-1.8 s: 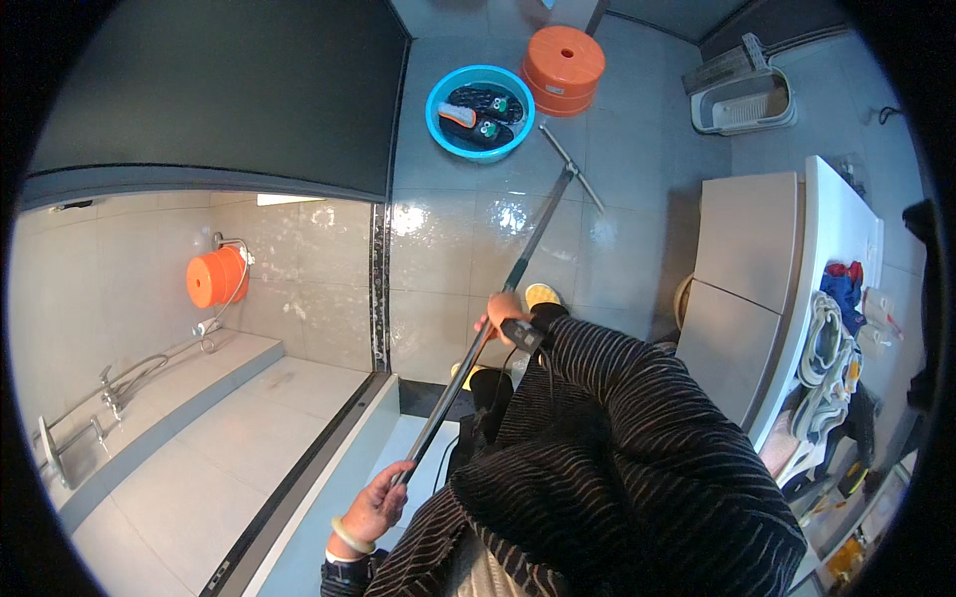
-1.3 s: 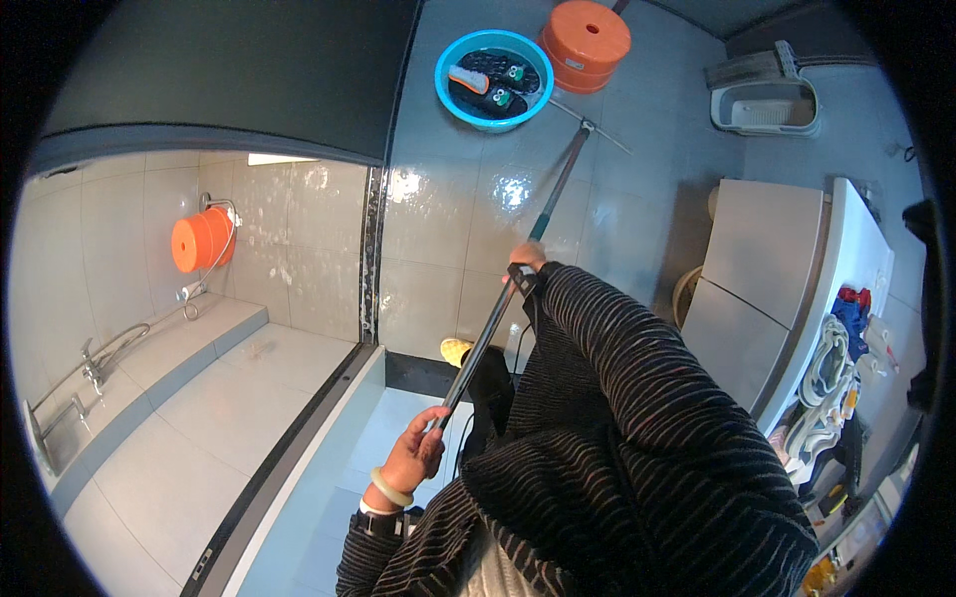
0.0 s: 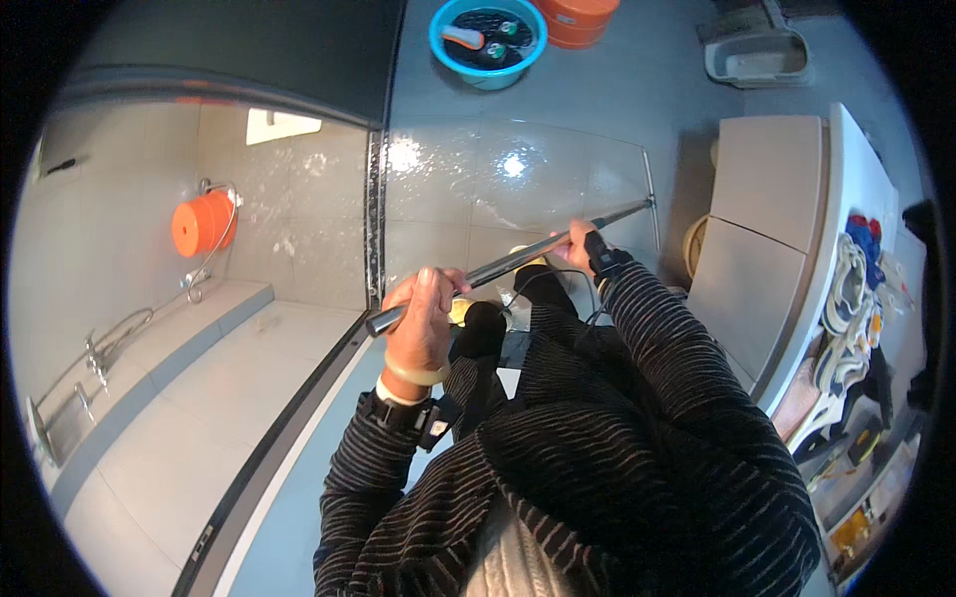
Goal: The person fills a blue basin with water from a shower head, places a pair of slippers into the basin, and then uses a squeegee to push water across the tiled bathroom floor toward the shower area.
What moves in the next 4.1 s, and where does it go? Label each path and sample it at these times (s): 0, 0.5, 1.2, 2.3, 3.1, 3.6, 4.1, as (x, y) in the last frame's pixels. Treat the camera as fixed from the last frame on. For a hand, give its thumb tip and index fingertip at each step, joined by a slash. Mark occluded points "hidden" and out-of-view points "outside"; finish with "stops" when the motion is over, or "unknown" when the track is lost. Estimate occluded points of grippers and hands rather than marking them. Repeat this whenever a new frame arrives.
long-handled floor squeegee: (556, 242) (369, 250) (243, 277) (379, 238) (309, 257) (543, 241) (452, 260)
left hand: (421, 281)/(435, 308) (155, 334)/(185, 370) (92, 399)/(126, 427) (195, 390)/(229, 412) (178, 492)/(203, 499) (379, 298)/(383, 325) (262, 341)/(273, 363)
right hand: (567, 221)/(554, 229) (394, 233)/(383, 235) (274, 242)/(268, 251) (394, 243)/(393, 241) (327, 247)/(323, 256) (561, 227)/(553, 234) (468, 244)/(466, 244)

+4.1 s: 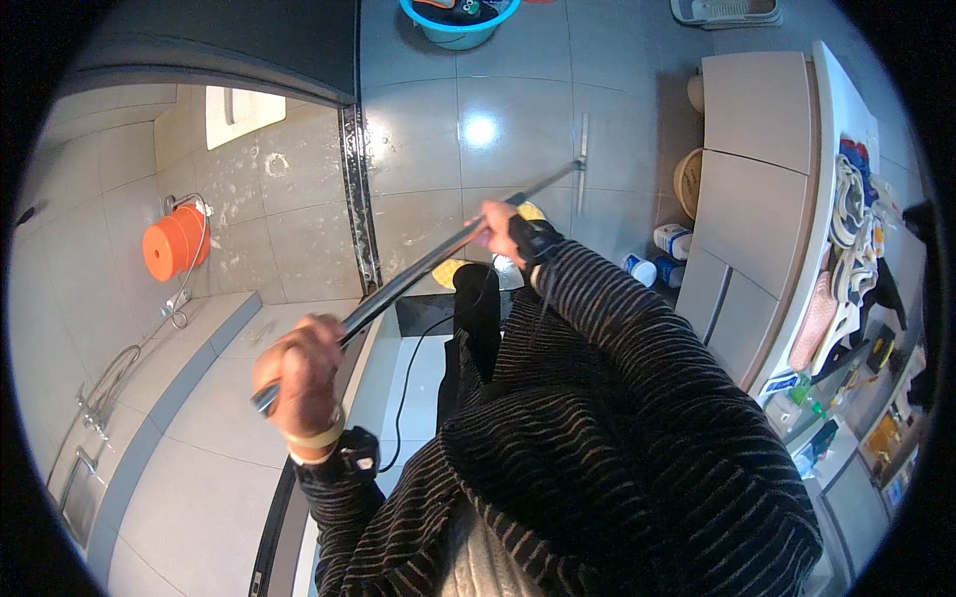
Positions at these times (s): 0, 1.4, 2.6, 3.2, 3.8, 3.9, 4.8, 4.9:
long-handled floor squeegee: (484, 224) (406, 113) (339, 308) (429, 345) (489, 322) (477, 299) (454, 295) (452, 297)
left hand: (296, 361)/(311, 385) (148, 373)/(209, 406) (354, 539)/(383, 526) (455, 517)/(481, 507) (582, 471)/(611, 468) (581, 438)/(607, 438) (568, 421)/(588, 419) (567, 426)/(586, 425)
right hand: (479, 210)/(475, 209) (421, 149)/(418, 156) (373, 262)/(376, 257) (458, 318)/(460, 317) (505, 313)/(508, 315) (488, 293)/(494, 297) (465, 285)/(467, 286) (465, 286)/(466, 287)

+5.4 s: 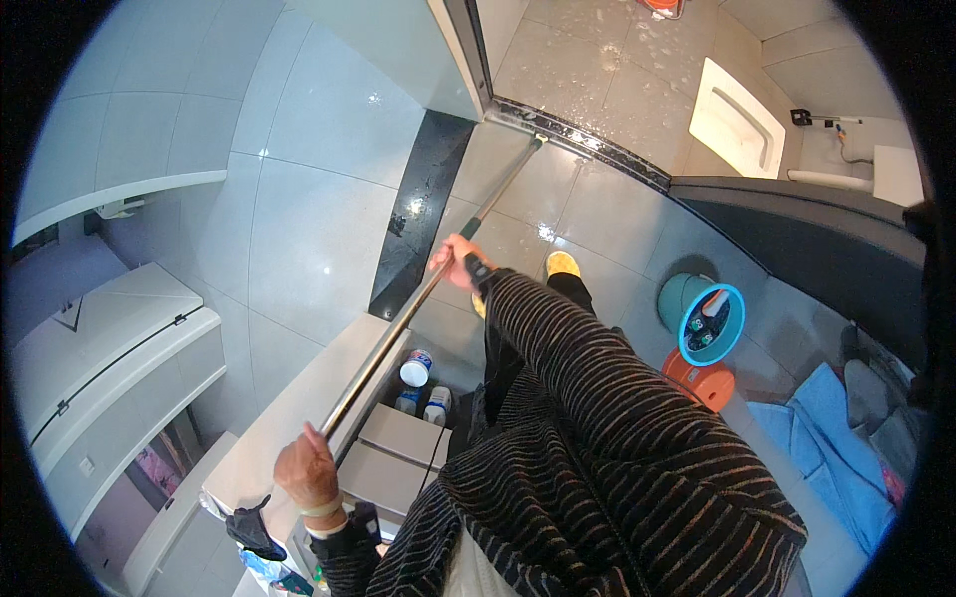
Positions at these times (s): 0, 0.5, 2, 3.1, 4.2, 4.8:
long-handled floor squeegee: (456, 248) (461, 269) (513, 221) (545, 249) (527, 237) (545, 283)
left hand: (297, 433)/(305, 459) (304, 449)/(313, 477) (352, 421)/(365, 450) (387, 421)/(393, 447) (363, 441)/(377, 473) (411, 502)/(428, 522)
right hand: (438, 247)/(438, 252) (447, 259)/(449, 265) (491, 219)/(498, 222) (524, 240)/(529, 242) (502, 225)/(509, 231) (523, 266)/(529, 274)

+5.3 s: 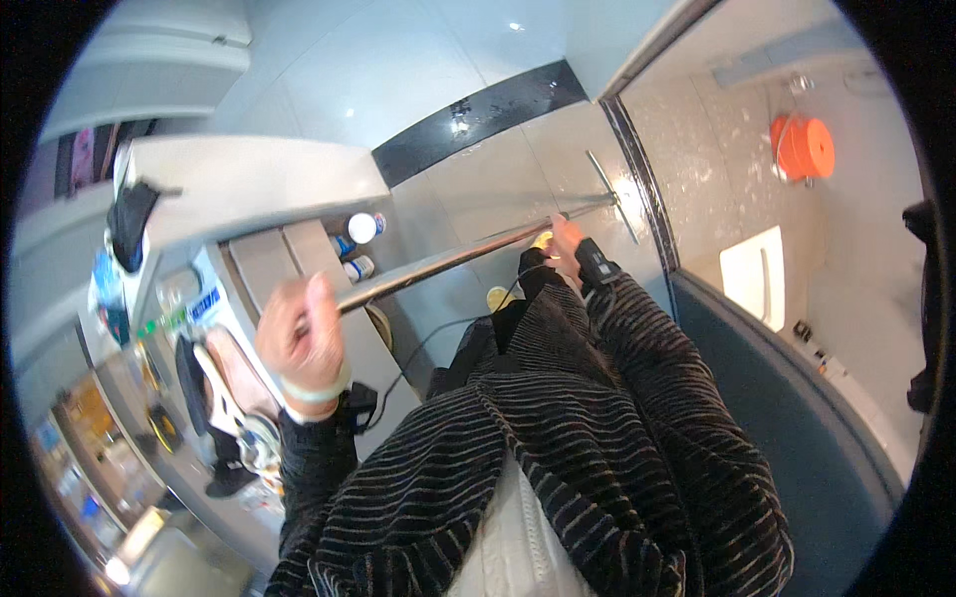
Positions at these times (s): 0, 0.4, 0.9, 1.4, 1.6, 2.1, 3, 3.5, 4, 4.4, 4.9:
long-handled floor squeegee: (533, 230) (459, 277) (466, 241) (448, 267) (454, 264) (564, 203) (531, 221) (582, 198) (680, 180) (680, 203) (686, 216)
left hand: (320, 283)/(323, 298) (374, 322)/(353, 298) (439, 295)/(432, 277) (483, 229)/(476, 233) (481, 226)/(478, 238) (583, 199)/(580, 195) (531, 226)/(529, 222) (576, 208)/(573, 206) (679, 194)/(674, 191) (683, 212)/(673, 212) (687, 216)/(680, 216)
right hand: (545, 214)/(540, 223) (485, 260)/(489, 242) (447, 166)/(494, 199) (425, 283)/(442, 300) (498, 298)/(516, 299) (776, 185)/(766, 239) (721, 197)/(723, 240) (793, 189)/(786, 232) (890, 253)/(875, 288) (916, 279)/(901, 319) (895, 198)/(892, 243)

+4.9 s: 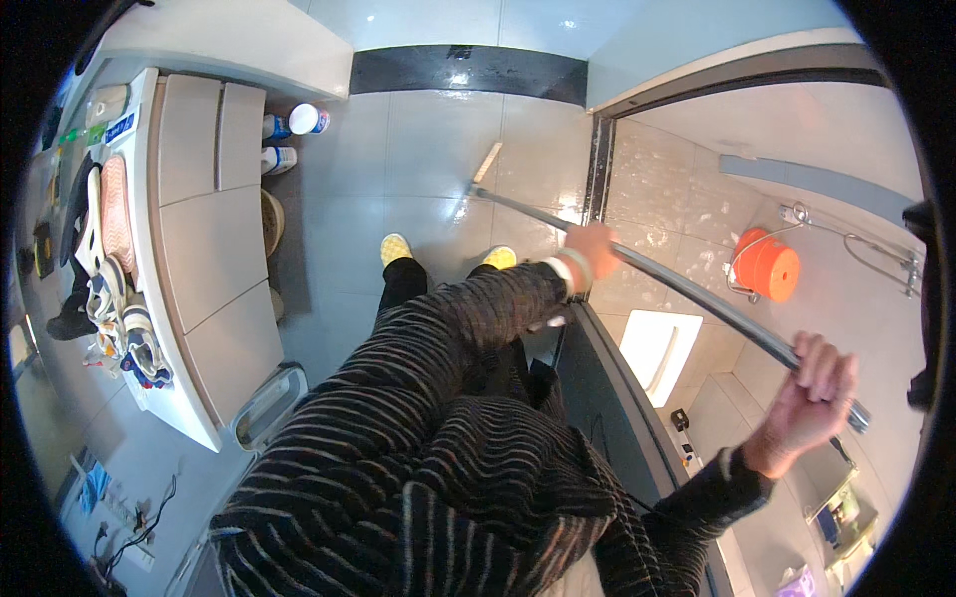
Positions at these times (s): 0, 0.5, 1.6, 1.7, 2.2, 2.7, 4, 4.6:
long-handled floor squeegee: (611, 248) (658, 275) (615, 208) (651, 225) (658, 264) (526, 192) (635, 229) (509, 199)
left hand: (614, 253)/(607, 249) (669, 278)/(663, 274) (599, 206)/(592, 206) (639, 231)/(635, 227) (656, 261)/(642, 259) (528, 193)/(521, 194) (634, 241)/(630, 236) (514, 193)/(507, 197)
right hand: (855, 358)/(828, 398) (848, 492)/(823, 503) (814, 358)/(784, 381) (830, 406)/(797, 427) (820, 512)/(782, 526) (774, 317)/(734, 352) (795, 448)/(758, 462) (714, 341)/(679, 366)

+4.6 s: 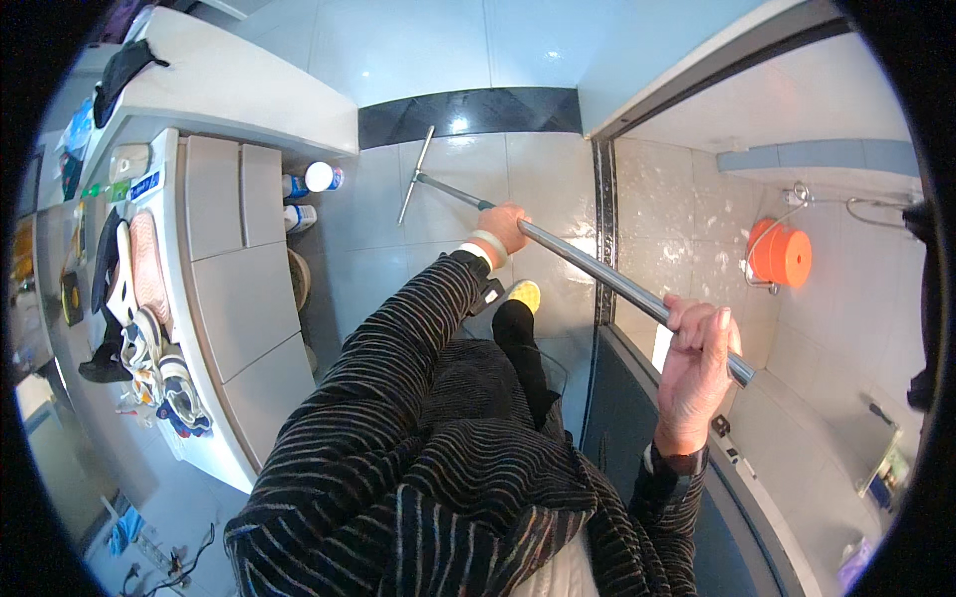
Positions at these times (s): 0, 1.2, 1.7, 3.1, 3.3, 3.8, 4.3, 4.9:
long-handled floor squeegee: (526, 228) (748, 315) (689, 282) (692, 178) (713, 182) (583, 262) (689, 245) (704, 249)
left hand: (530, 225)/(524, 230) (616, 258)/(621, 243) (755, 353)/(799, 291) unknown
right hand: (730, 319)/(703, 350) (785, 329)/(766, 365) (664, 188)/(654, 202) (635, 183)/(628, 179) (646, 197)/(638, 200) (524, 266)/(524, 267) (632, 217)/(628, 222) (672, 210)/(675, 203)

